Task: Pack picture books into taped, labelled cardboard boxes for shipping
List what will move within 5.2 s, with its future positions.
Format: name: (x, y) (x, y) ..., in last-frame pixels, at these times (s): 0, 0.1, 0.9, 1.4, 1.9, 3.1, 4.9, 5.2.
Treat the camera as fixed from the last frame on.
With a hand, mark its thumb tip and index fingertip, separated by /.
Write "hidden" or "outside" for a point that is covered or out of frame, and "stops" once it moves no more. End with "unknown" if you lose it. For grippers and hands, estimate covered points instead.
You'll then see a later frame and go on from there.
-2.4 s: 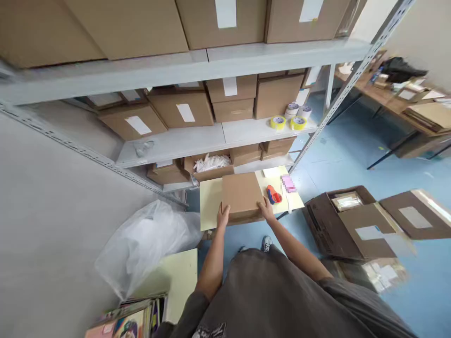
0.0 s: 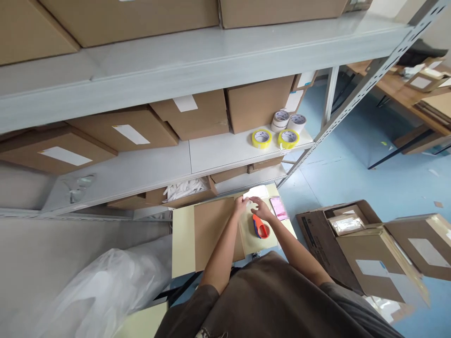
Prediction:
white shipping label: (251, 195) (248, 199) (234, 204) (234, 203) hidden (195, 226) (177, 234) (148, 258)
folded strip of white labels: (259, 192) (258, 195) (253, 205) (255, 201) (256, 195) stops
left hand: (252, 197)/(251, 200) (246, 199)/(248, 199) (230, 199)/(230, 199) (229, 201)/(228, 202) unknown
right hand: (252, 209)/(247, 199) (255, 203)/(251, 195) (250, 201)/(252, 202) (252, 198)/(255, 199) (260, 196)/(254, 192) (203, 244)/(208, 244) (202, 217)/(210, 218) unknown

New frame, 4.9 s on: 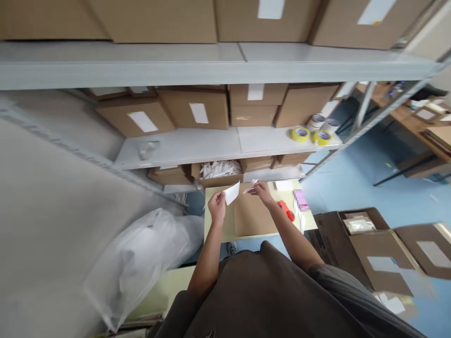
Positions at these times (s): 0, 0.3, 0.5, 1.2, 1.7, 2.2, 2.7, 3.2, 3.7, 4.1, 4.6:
taped cardboard box: (253, 212) (253, 212) (253, 212) (253, 212) (253, 212) (253, 212) (253, 212) (253, 212) (250, 207) (242, 207) (225, 208)
white shipping label: (232, 193) (207, 209) (202, 205) (262, 195) (269, 214) (269, 217) (268, 218) (268, 217) (266, 218) (254, 219) hidden
left hand: (224, 192)/(225, 194) (202, 205)/(204, 206) (199, 206)/(201, 207) (263, 207)/(260, 205) (266, 217)/(265, 221) (266, 222)/(265, 226) (266, 222)/(258, 224) (270, 229)/(268, 212) (251, 223)/(244, 211) (235, 222)/(229, 213) (224, 227)/(217, 214)

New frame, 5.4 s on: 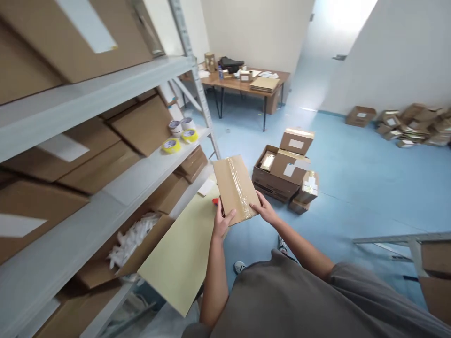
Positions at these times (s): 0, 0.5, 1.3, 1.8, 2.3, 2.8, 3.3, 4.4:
taped cardboard box: (236, 189) (317, 168) (326, 170) (324, 174) stops
orange and blue tape dispenser: (216, 201) (216, 201) (216, 201) (216, 201) (216, 201) (216, 201) (222, 202) (204, 197)
left hand: (235, 209)/(221, 195) (322, 175)/(307, 163) (322, 157)/(309, 153) (298, 157)/(288, 153) (238, 183)/(236, 183) (196, 223)/(198, 220) (212, 209)/(212, 206) (188, 201)/(190, 201)
right hand: (251, 203)/(252, 188) (336, 178)/(336, 172) (347, 160)/(345, 159) (323, 153)/(319, 149) (260, 173)/(256, 166) (214, 196)/(210, 188) (225, 205)/(224, 205) (209, 201)/(209, 195)

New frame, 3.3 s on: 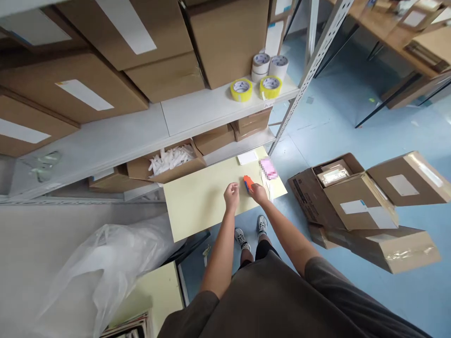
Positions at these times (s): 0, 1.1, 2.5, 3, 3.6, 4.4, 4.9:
orange and blue tape dispenser: (249, 185) (237, 186) (212, 103) (211, 107) (219, 103) stops
left hand: (236, 187)/(238, 185) (217, 184)/(220, 180) (171, 154)/(168, 154) (171, 164)/(172, 163) (148, 228)/(144, 222) outside outside
right hand: (250, 190)/(249, 189) (239, 199)/(243, 188) (218, 110)/(215, 106) (215, 111)/(214, 107) (156, 180)/(146, 174) outside outside

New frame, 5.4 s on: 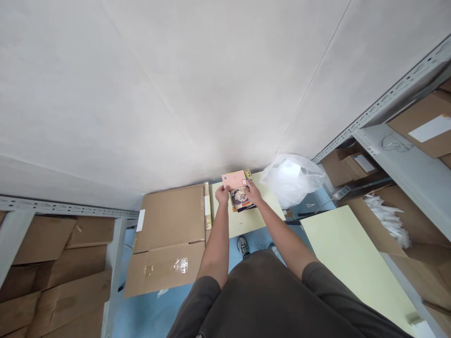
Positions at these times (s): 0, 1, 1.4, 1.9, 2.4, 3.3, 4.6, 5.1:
pink picture book: (235, 179) (270, 205) (265, 203) stops
blue picture book: (240, 197) (241, 189) (241, 191) (233, 193) (289, 195) (351, 244) (346, 210) (350, 213)
left hand: (227, 185)/(228, 187) (234, 197)/(232, 195) (238, 200)/(232, 196) (229, 201)/(226, 202) (279, 203)/(276, 192) (339, 240)/(343, 237) (335, 213)/(340, 212) (403, 246)/(408, 245)
right hand: (244, 188)/(245, 179) (281, 201)/(283, 198) (258, 200)/(255, 191) (249, 203)/(249, 192) (298, 210)/(299, 201) (353, 255)/(355, 253) (344, 224)/(348, 220) (442, 306)/(448, 303)

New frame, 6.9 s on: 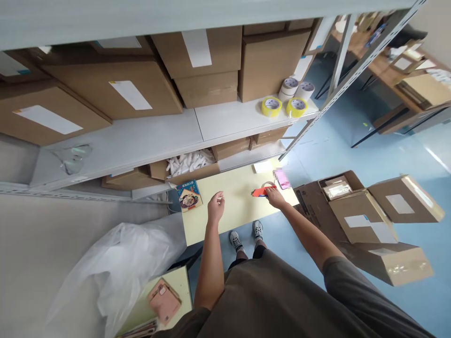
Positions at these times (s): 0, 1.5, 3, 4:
large white plastic bag: (116, 272) (116, 272) (138, 263) (91, 313)
left hand: (222, 198)/(223, 192) (164, 297)/(164, 287) (129, 280)/(129, 281) (107, 290)/(73, 296)
right hand: (267, 196)/(264, 193) (189, 234)/(181, 221) (133, 270)/(130, 263) (102, 282)/(116, 273)

